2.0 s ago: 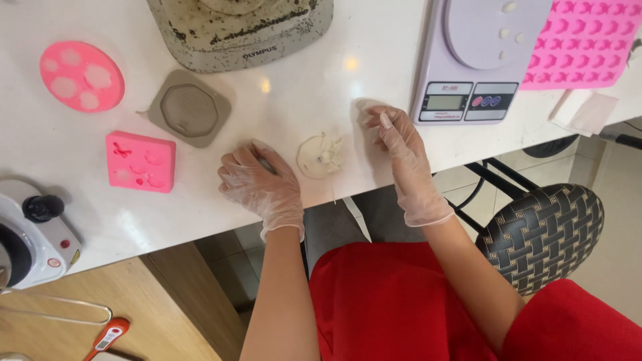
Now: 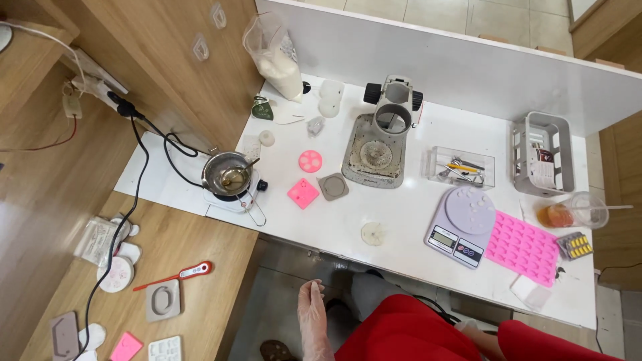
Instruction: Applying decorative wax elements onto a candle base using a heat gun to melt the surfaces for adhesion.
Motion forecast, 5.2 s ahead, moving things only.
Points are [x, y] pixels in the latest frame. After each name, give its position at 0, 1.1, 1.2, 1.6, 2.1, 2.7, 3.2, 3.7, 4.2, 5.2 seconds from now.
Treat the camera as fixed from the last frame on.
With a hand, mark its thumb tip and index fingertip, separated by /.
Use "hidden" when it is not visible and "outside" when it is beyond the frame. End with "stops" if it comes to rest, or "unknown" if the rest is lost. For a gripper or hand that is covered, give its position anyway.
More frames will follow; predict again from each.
black stool with woven-pattern seat: hidden [476, 344] [481, 343] [487, 344] outside outside hidden hidden hidden hidden
left hand: [314, 286]/[322, 283] [309, 304]/[318, 301] [310, 305]/[318, 303] [305, 335]/[310, 332] [326, 328]/[330, 326] [321, 333]/[323, 333] [322, 338]/[325, 338] [317, 341]/[321, 342] [227, 242]/[228, 239] [278, 295]/[274, 296]
right hand: outside/[443, 360] [479, 360]/[477, 321] [496, 360]/[486, 320] [485, 354]/[485, 322] [473, 360]/[455, 333] [461, 358]/[447, 320] [452, 344]/[445, 333] [453, 321]/[453, 313] [332, 352]/[337, 346] outside/[447, 357]

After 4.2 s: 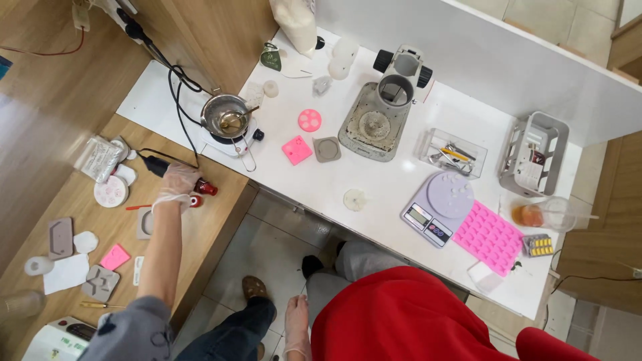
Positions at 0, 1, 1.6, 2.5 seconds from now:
left hand: [206, 179]/[208, 177] [247, 238]/[244, 238] [200, 200]/[190, 209] [314, 252]/[316, 250]
right hand: [294, 297]/[299, 293] [399, 330]/[395, 318] [441, 304]/[433, 290] [354, 198]/[344, 198]

